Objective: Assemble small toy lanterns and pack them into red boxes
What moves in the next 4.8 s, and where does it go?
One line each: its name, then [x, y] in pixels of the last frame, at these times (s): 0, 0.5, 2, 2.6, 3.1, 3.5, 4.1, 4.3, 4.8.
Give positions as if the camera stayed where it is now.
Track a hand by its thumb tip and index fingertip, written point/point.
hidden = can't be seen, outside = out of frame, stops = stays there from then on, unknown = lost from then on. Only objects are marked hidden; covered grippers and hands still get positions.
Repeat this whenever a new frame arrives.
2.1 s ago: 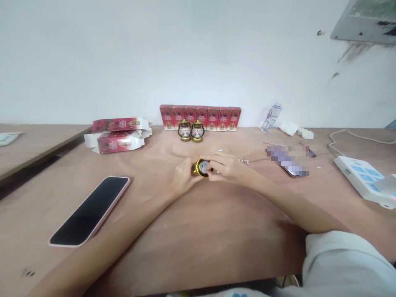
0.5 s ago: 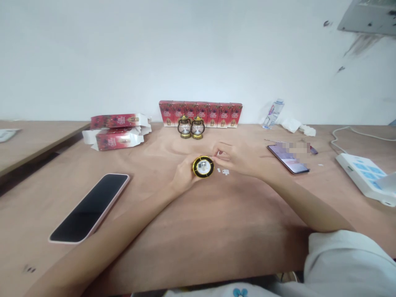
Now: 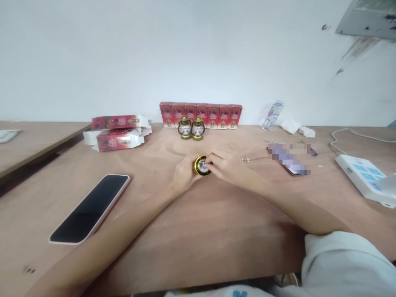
gold toy lantern: [200, 165] [201, 165] [195, 159] [200, 161] [194, 154] [197, 156] [199, 159] [200, 161] [196, 155]
left hand: [207, 172]/[202, 158] [207, 171]/[202, 157] [195, 160]/[202, 155] [205, 167]/[201, 153] [197, 159]/[191, 147] [199, 161]/[195, 149] [201, 164]/[198, 151] [202, 165]/[200, 153] [197, 160]/[193, 148]
right hand: [205, 164]/[207, 166] [204, 163]/[207, 164] [209, 166]/[204, 168] [208, 161]/[207, 161] [206, 165]/[206, 166] [203, 176]/[203, 175] [208, 162]/[205, 164] [206, 161]/[207, 164] [206, 167]/[205, 166]

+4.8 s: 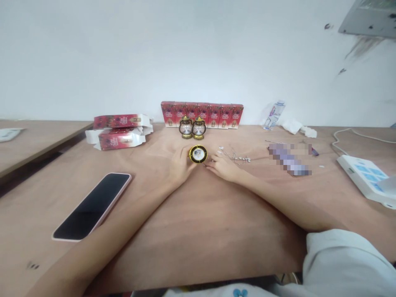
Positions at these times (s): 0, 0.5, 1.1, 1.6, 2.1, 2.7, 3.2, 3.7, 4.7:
white battery cover: hidden hidden hidden [226, 171] [226, 171] [208, 162] [203, 160] stops
left hand: [198, 160]/[194, 147] [201, 162]/[197, 148] [202, 164]/[201, 151] [202, 164]/[204, 156] [200, 161]/[194, 149] [204, 163]/[198, 148] [204, 164]/[197, 151] stops
right hand: [207, 167]/[206, 165] [204, 169]/[206, 171] [207, 156]/[207, 160] [203, 156]/[210, 152] [229, 176]/[227, 173] [209, 161]/[209, 163] [206, 162]/[207, 165] [206, 162]/[207, 163] [209, 167]/[202, 166]

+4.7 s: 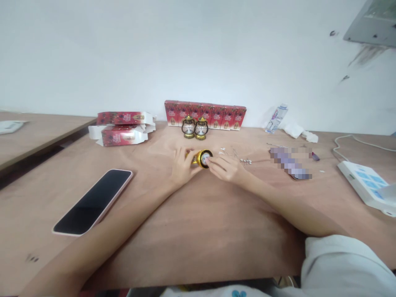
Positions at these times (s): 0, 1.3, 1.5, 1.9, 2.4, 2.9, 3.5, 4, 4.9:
small white plastic tab: [221, 172] [221, 172] [221, 172] [221, 172] [221, 171] [219, 169] [211, 156] [210, 157] hidden
left hand: [205, 164]/[200, 152] [208, 168]/[202, 155] [207, 167]/[201, 154] [205, 163]/[199, 152] [204, 163]/[202, 151] [203, 162]/[203, 154] [206, 165]/[208, 154] [206, 165]/[208, 154] [206, 169]/[211, 158]
right hand: [211, 167]/[204, 165] [201, 174]/[205, 162] [201, 172]/[206, 163] [213, 156]/[212, 150] [223, 171]/[222, 174] [219, 169]/[220, 169] [212, 157]/[215, 158] [212, 159]/[213, 162] [212, 164]/[212, 156]

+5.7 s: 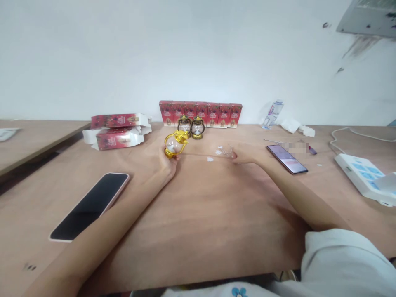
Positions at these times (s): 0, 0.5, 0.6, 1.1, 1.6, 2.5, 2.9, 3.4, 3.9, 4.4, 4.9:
gold toy lantern: [174, 145] [174, 143] [175, 143] [179, 144] [184, 145] [197, 153] [198, 154] [201, 155] [204, 157] [204, 156] [207, 158]
thin wire lantern handle: [231, 154] [232, 155] [232, 155] [232, 155] [232, 140] [222, 141] [222, 142] [222, 142] [222, 143] [222, 143] [221, 147]
left hand: [164, 145]/[172, 146] [167, 144]/[173, 145] [168, 145]/[173, 145] [171, 144]/[176, 145] [176, 144]/[179, 146] [189, 151]/[196, 153] [190, 152]/[198, 153] [192, 153]/[196, 156] [196, 154]/[193, 157] [196, 153]/[192, 157] [198, 155]/[194, 158]
right hand: [236, 159]/[235, 158] [237, 161]/[228, 154] [237, 160]/[230, 156] [236, 161]/[228, 155] [239, 136]/[242, 136] [222, 133]/[226, 136] [222, 134]/[226, 136] [219, 137]/[225, 138] [220, 137]/[225, 138] [220, 138]/[225, 139] [216, 145]/[220, 146]

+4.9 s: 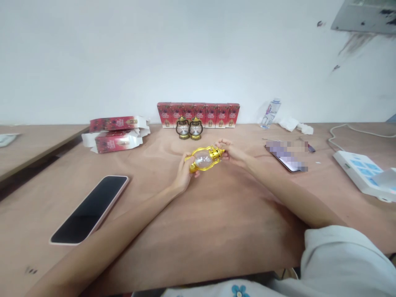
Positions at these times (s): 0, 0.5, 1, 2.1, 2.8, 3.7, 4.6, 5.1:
gold toy lantern: [205, 158] [212, 156] [209, 164] [222, 162] [226, 163] stops
red lantern box: [116, 124] [116, 124] [116, 124] [111, 125] [208, 97] [205, 91] [202, 103] hidden
thin wire lantern handle: [219, 148] [227, 134] hidden hidden hidden hidden hidden hidden
left hand: [196, 156]/[193, 159] [214, 170]/[204, 163] [214, 174]/[209, 166] [140, 129]/[135, 116] [197, 123]/[194, 98] [209, 119]/[194, 85] [203, 122]/[196, 108] [212, 142]/[198, 114]
right hand: [214, 145]/[219, 146] [227, 126]/[230, 131] [211, 166]/[212, 168] [216, 157]/[213, 145] [211, 105]/[206, 108] [214, 99]/[209, 90] [200, 113]/[202, 98] [193, 131]/[188, 105]

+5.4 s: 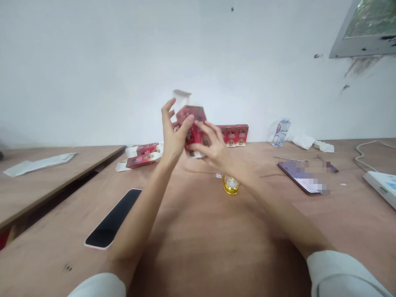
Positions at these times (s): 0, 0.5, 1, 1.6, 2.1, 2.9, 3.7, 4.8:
gold toy lantern: [231, 183] [232, 180] [217, 150] [222, 137] [218, 137] [216, 135] [218, 140] [212, 139]
red lantern box: [193, 126] [194, 146] [204, 160] [212, 163] [210, 162] [212, 160] [210, 164] [211, 158]
left hand: [194, 125]/[179, 103] [197, 142]/[183, 129] [207, 160]/[204, 142] [216, 161]/[208, 141] [215, 158]/[206, 140] [215, 156]/[205, 139] [217, 159]/[208, 142] [213, 149]/[211, 115]
right hand: [197, 154]/[189, 148] [231, 187]/[222, 168] [228, 147]/[224, 136] [222, 132]/[222, 120] [214, 140]/[211, 129] [214, 145]/[208, 126] [214, 149]/[211, 135] [223, 130]/[215, 127]

